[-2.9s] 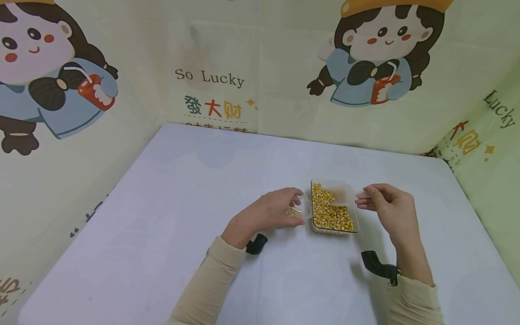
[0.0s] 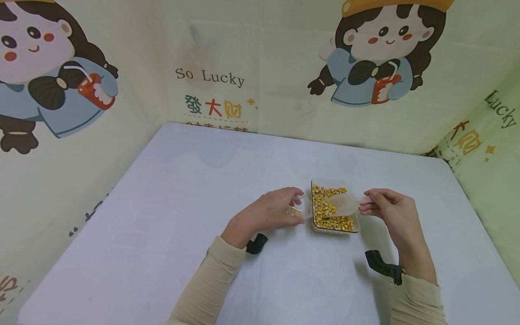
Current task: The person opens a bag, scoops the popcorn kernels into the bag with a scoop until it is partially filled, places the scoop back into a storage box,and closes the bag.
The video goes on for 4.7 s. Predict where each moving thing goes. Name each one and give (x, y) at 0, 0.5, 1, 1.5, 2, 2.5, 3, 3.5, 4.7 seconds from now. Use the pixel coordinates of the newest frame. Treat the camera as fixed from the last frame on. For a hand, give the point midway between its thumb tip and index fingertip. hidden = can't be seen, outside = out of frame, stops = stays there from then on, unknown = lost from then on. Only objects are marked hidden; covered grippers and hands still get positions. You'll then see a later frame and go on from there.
translucent plastic scoop: (345, 205) (343, 201) (345, 199) (348, 198) (350, 195) (342, 193) (334, 195) (331, 195) (354, 191)
left hand: (304, 209) (304, 209) (304, 208) (304, 209) (304, 209) (303, 209) (303, 208) (304, 208) (302, 191)
right hand: (369, 194) (373, 192) (375, 191) (379, 191) (382, 189) (379, 185) (370, 185) (367, 185) (396, 183)

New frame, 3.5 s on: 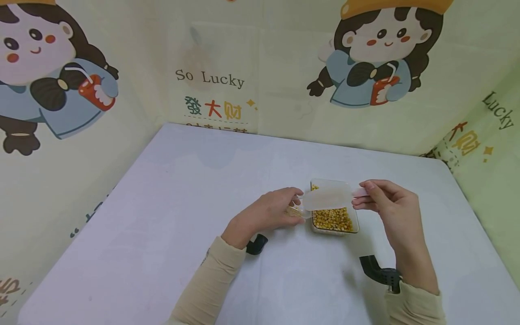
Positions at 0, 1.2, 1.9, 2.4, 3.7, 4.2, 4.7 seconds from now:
translucent plastic scoop: (330, 196) (353, 191) (357, 194) (353, 197) (355, 197) (345, 201) (340, 203)
left hand: (303, 209) (301, 191) (297, 192) (299, 199) (300, 189) stops
right hand: (366, 186) (395, 184) (391, 185) (385, 188) (385, 186) (370, 192) (367, 194)

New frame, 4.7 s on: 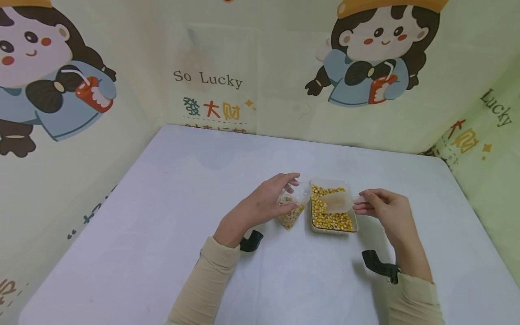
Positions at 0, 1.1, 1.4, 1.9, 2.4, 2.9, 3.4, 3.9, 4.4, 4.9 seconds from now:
translucent plastic scoop: (339, 202) (339, 201) (340, 200) (345, 199) (345, 198) (352, 193) (345, 190) (340, 190) (342, 190) (347, 193)
right hand: (366, 193) (366, 194) (368, 193) (374, 192) (377, 192) (389, 184) (381, 179) (377, 174) (376, 174) (383, 177)

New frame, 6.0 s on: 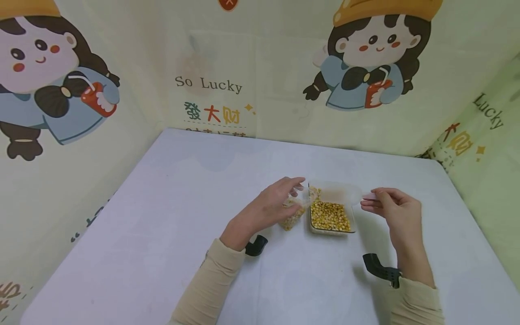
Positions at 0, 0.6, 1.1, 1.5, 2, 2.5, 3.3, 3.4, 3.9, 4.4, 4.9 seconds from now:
translucent plastic scoop: (340, 194) (333, 208) (333, 208) (333, 208) (333, 208) (333, 208) hidden hidden hidden hidden hidden
left hand: (303, 195) (301, 197) (301, 199) (301, 197) (296, 188) (295, 190) (279, 187) (279, 190) (279, 194) (277, 194) (282, 196)
right hand: (376, 191) (371, 193) (372, 188) (354, 190) (320, 205) (305, 229) (318, 196) (317, 195) (316, 195) (316, 195) (311, 192)

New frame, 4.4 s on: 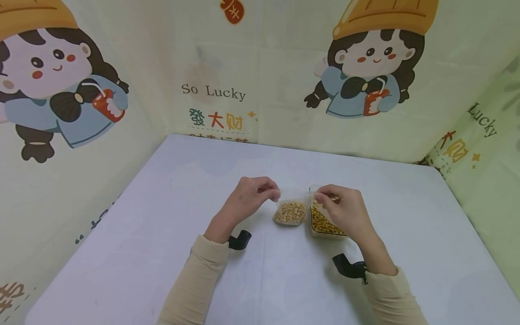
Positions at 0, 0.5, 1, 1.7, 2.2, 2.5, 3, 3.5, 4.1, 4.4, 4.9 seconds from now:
left hand: (279, 196) (284, 198) (285, 197) (289, 200) (289, 198) (294, 199) (294, 200) (297, 199) (291, 196) (286, 193) (283, 192)
right hand: (317, 198) (312, 196) (312, 198) (307, 199) (307, 198) (304, 199) (301, 199) (301, 199) (308, 197) (312, 196) (316, 197)

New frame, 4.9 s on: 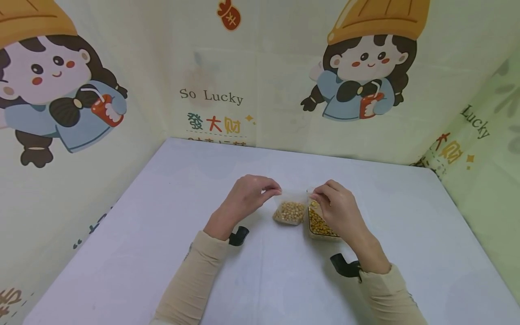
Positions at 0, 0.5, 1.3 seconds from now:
left hand: (280, 194) (280, 197) (292, 195)
right hand: (313, 198) (313, 200) (298, 195)

